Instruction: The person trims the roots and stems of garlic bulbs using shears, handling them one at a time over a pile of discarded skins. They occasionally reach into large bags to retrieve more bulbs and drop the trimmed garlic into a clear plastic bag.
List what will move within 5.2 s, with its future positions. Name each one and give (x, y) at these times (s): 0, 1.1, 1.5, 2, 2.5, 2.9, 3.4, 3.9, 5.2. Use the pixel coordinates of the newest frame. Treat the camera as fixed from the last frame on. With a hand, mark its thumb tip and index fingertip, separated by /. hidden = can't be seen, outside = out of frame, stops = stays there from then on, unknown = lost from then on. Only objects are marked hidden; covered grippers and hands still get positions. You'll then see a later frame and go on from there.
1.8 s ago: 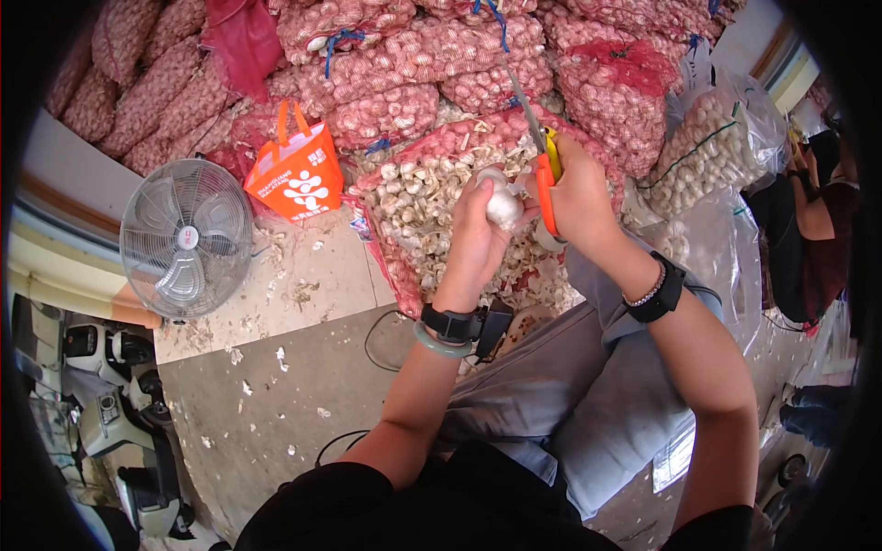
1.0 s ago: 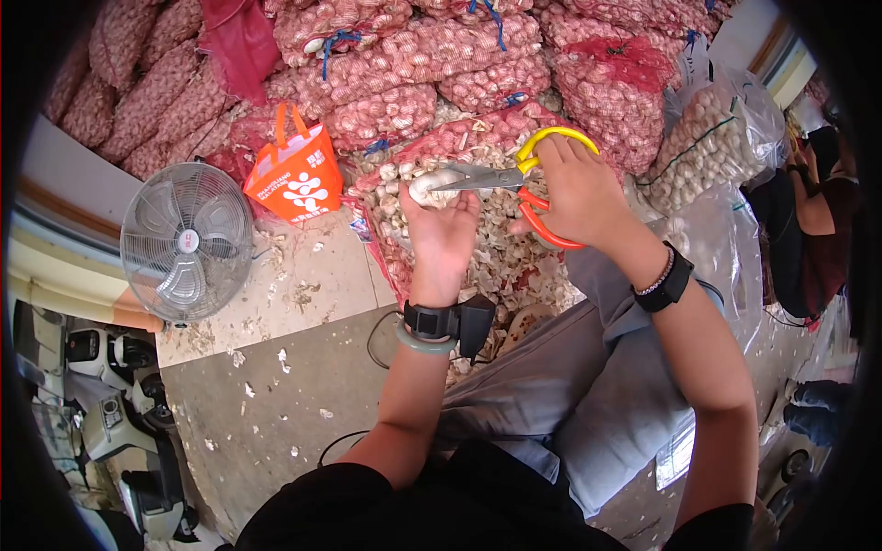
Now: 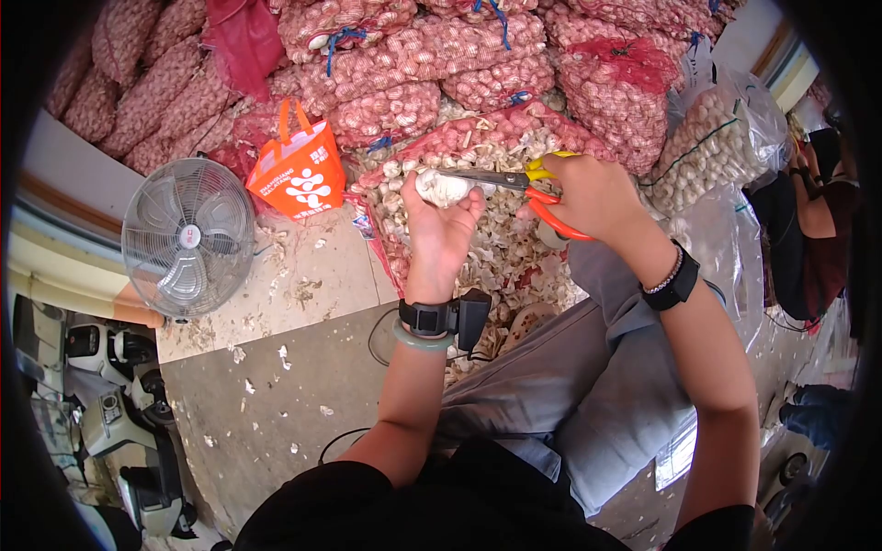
white garlic bulb: (442, 187) (459, 189) (463, 188) (509, 196) (495, 187) (442, 180) (447, 182) (452, 181) (459, 189)
shears with yellow and orange handles: (525, 182) (532, 182) (539, 165) (533, 168) (559, 141) (540, 172) (542, 176) stops
left hand: (408, 169)/(444, 166) (427, 171)/(458, 170) (429, 168)/(460, 167) (489, 174)/(501, 171) (465, 167)/(497, 168) (405, 173)/(448, 160) (412, 166)/(441, 162) (416, 165)/(443, 164) (422, 167)/(453, 169)
right hand: (526, 215)/(554, 176) (531, 219)/(552, 175) (534, 200)/(561, 168) (524, 193)/(530, 161) (553, 166)/(568, 140) (539, 211)/(560, 146) (540, 214)/(560, 160) (546, 213)/(566, 167) (547, 223)/(563, 153)

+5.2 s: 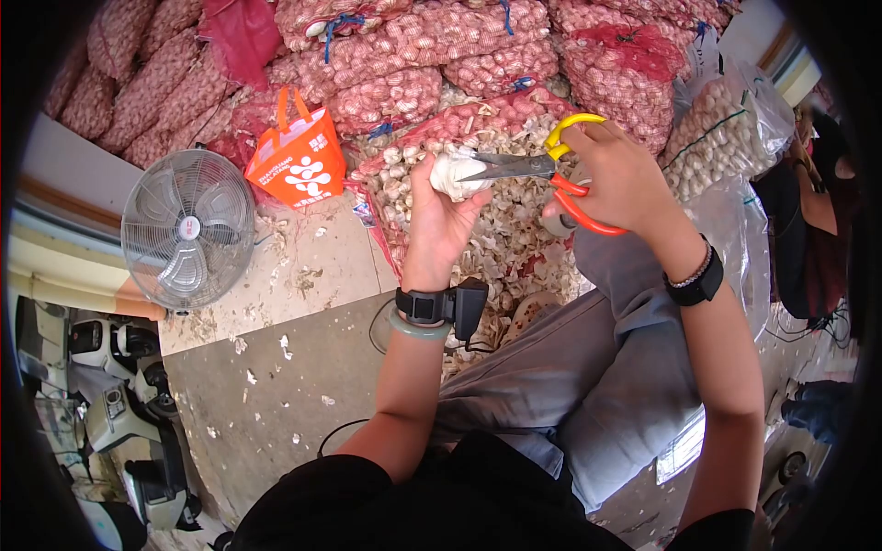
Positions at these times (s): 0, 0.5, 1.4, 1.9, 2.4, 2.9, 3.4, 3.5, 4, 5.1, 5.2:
white garlic bulb: (459, 175) (459, 175) (459, 173) (462, 169) (462, 158) (452, 153) (454, 151) (453, 151) (446, 148) (505, 164) (505, 166)
shears with yellow and orange handles: (550, 167) (550, 166) (548, 163) (546, 156) (548, 159) (545, 160) (545, 159) (545, 159) (539, 162) (557, 128) (566, 125)
left hand: (419, 152)/(452, 154) (420, 152)/(454, 155) (429, 149)/(463, 155) (418, 154)/(465, 151) (422, 152)/(454, 144) (417, 153)/(447, 139) (417, 153)/(447, 138) (418, 153)/(446, 138) (413, 153)/(441, 137) (480, 158)/(503, 146) (477, 158)/(504, 147)
right hand: (551, 210)/(568, 137) (552, 210)/(567, 140) (551, 201)/(569, 153) (547, 194)/(570, 128) (545, 200)/(574, 139) (537, 194)/(574, 156) (537, 201)/(574, 140) (534, 197)/(574, 147) (534, 194)/(567, 172) (531, 161)/(548, 132) (534, 159)/(549, 133)

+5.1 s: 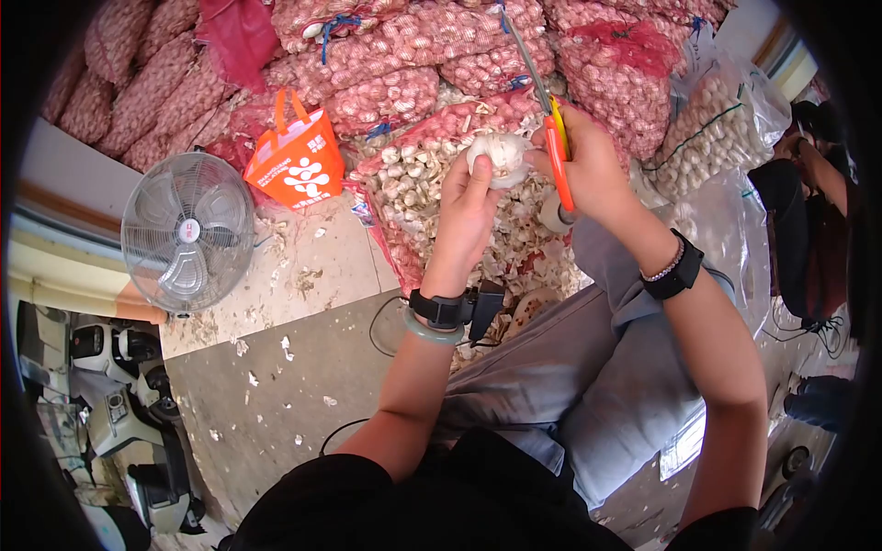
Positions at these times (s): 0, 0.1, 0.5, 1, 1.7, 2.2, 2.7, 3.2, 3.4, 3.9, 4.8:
white garlic bulb: (502, 160) (502, 161) (488, 155) (444, 164) (436, 167) (429, 165) (431, 168) (444, 170) (448, 174) (441, 178) (434, 189)
shears with yellow and orange handles: (553, 123) (561, 120) (574, 102) (528, 144) (522, 166) (522, 167) (522, 166) (527, 157) (539, 139) (526, 164) (526, 174)
left hand: (476, 154)/(499, 141) (473, 154)/(500, 143) (440, 148)/(483, 135) (403, 150)/(434, 139) (401, 161)/(423, 146) (394, 157)/(420, 144) (396, 158)/(423, 142) (407, 158)/(428, 151) (411, 161)/(436, 157) (405, 169)/(430, 152) (408, 179)/(418, 158)
right hand: (527, 156)/(544, 127) (530, 154)/(544, 128) (558, 124)/(574, 110) (524, 186)/(559, 140) (519, 213)/(556, 153) (520, 207)/(556, 160) (521, 196)/(553, 175) (530, 182)/(567, 171) (540, 168)/(577, 156) (532, 198)/(550, 131) (532, 210)/(549, 165)

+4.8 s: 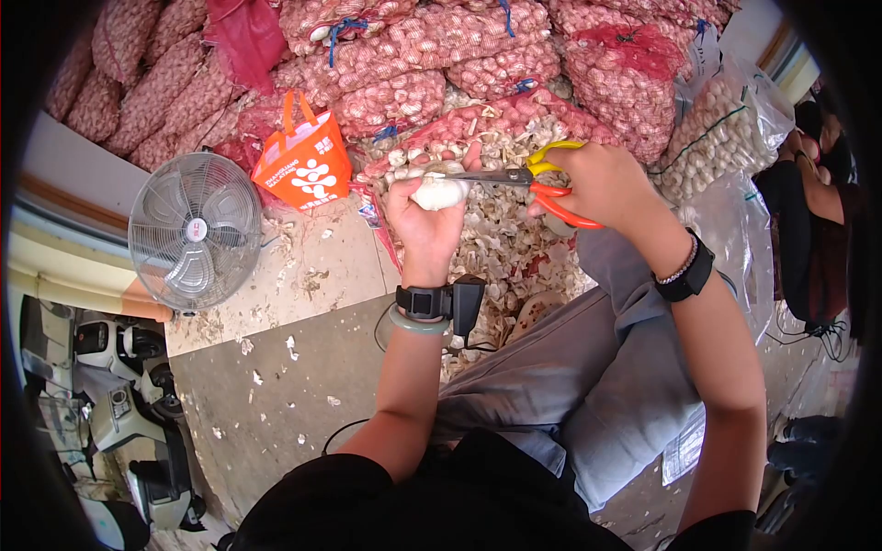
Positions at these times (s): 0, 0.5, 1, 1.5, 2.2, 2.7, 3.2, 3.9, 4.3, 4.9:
white garlic bulb: (438, 190) (439, 187) (444, 183) (446, 185) (453, 185) (455, 182) (462, 183) (456, 186) (448, 181) (460, 180)
shears with yellow and orange handles: (529, 176) (530, 169) (538, 150) (533, 176) (529, 175) (542, 147) (542, 158) (541, 170) (537, 161) (535, 153)
left hand: (413, 180)/(423, 160) (409, 169)/(429, 156) (398, 157)/(432, 147) (393, 165)/(441, 152) (403, 169)/(446, 154) (408, 159)/(450, 147) (450, 183)/(463, 156) (405, 155)/(465, 160) (393, 159)/(450, 156) (408, 157)/(456, 155)
right hand: (534, 212)/(552, 167) (535, 202)/(553, 141) (538, 183)/(562, 152) (541, 206)/(552, 149) (536, 203)/(551, 149) (539, 184)/(564, 136) (545, 191)/(562, 149) (552, 190)/(560, 143) (538, 194)/(556, 135) (529, 192)/(559, 156)

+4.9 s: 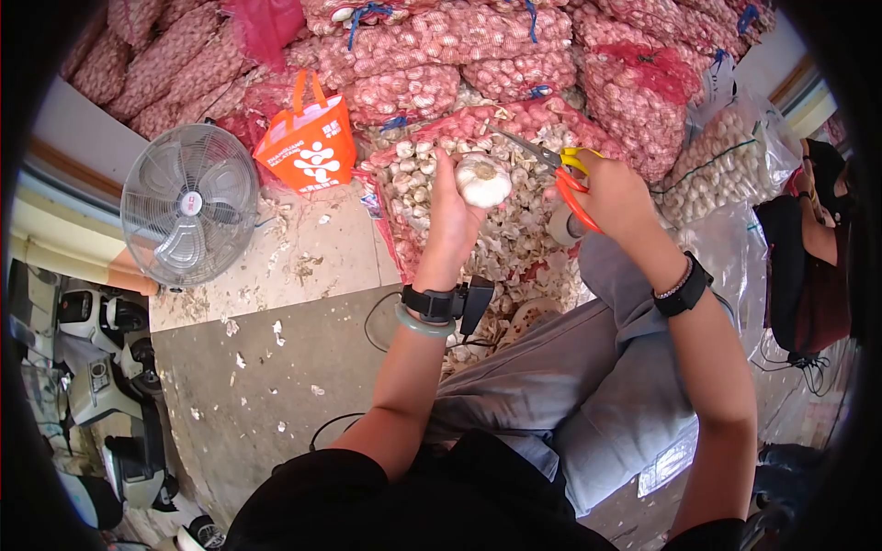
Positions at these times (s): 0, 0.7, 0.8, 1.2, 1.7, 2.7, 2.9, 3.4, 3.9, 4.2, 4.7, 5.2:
white garlic bulb: (482, 180) (473, 176) (473, 175) (474, 173) (483, 161) (500, 181) (498, 181) (502, 180) (528, 200) (541, 204) (537, 191) (505, 169)
shears with yellow and orange handles: (560, 163) (558, 167) (557, 169) (559, 161) (560, 158) (579, 164) (579, 163) (580, 146) (551, 166) (569, 142) (575, 131) (569, 158)
left hand: (434, 151)/(481, 154) (441, 150)/(465, 154) (443, 151)/(465, 156) (447, 157)/(474, 152) (472, 161)/(471, 144) (496, 183)/(496, 151) (495, 181)/(485, 153) (504, 185)/(495, 157) (543, 213)/(531, 179) (550, 218)/(540, 184) (542, 207)/(531, 167) (487, 164)/(489, 141)
right hand: (550, 201)/(582, 169) (557, 201)/(582, 140) (558, 202)/(581, 145) (558, 193)/(577, 153) (560, 191)/(580, 146) (589, 191)/(593, 151) (586, 189)/(594, 154) (567, 183)/(588, 153) (555, 184)/(556, 162) (565, 157)/(575, 140) (573, 159)/(585, 149) (564, 216)/(587, 147)

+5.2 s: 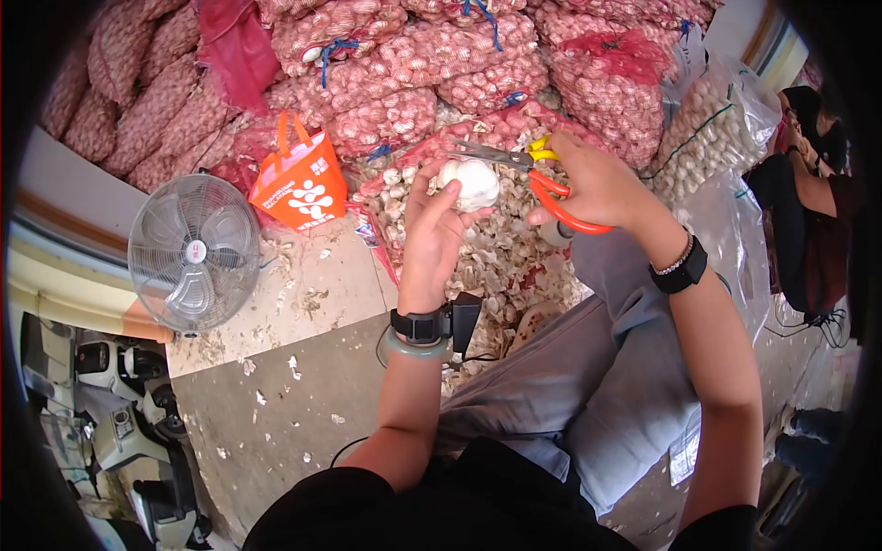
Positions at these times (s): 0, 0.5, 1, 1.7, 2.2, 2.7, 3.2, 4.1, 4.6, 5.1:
white garlic bulb: (470, 185) (459, 188) (459, 199) (457, 197) (460, 198) (465, 196) (499, 206) (522, 216) (448, 215) (389, 197)
shears with yellow and orange handles: (531, 163) (542, 172) (546, 180) (545, 178) (546, 178) (550, 161) (519, 183) (531, 155) (560, 163) (562, 164)
left hand: (451, 183)/(452, 161) (473, 200)/(453, 162) (476, 215)/(457, 168) (477, 213)/(456, 167) (478, 214)/(456, 167) (483, 215)/(457, 162) (525, 226)/(507, 180) (538, 232)/(521, 186) (486, 232)/(514, 220) (364, 183)/(403, 170)
right hand: (533, 221)/(548, 148) (555, 207)/(560, 147) (555, 219)/(561, 156) (557, 207)/(564, 155) (553, 206)/(562, 162) (552, 189)/(567, 156) (527, 202)/(524, 171) (535, 171)/(538, 151) (581, 184)/(584, 167) (594, 188)/(595, 177)

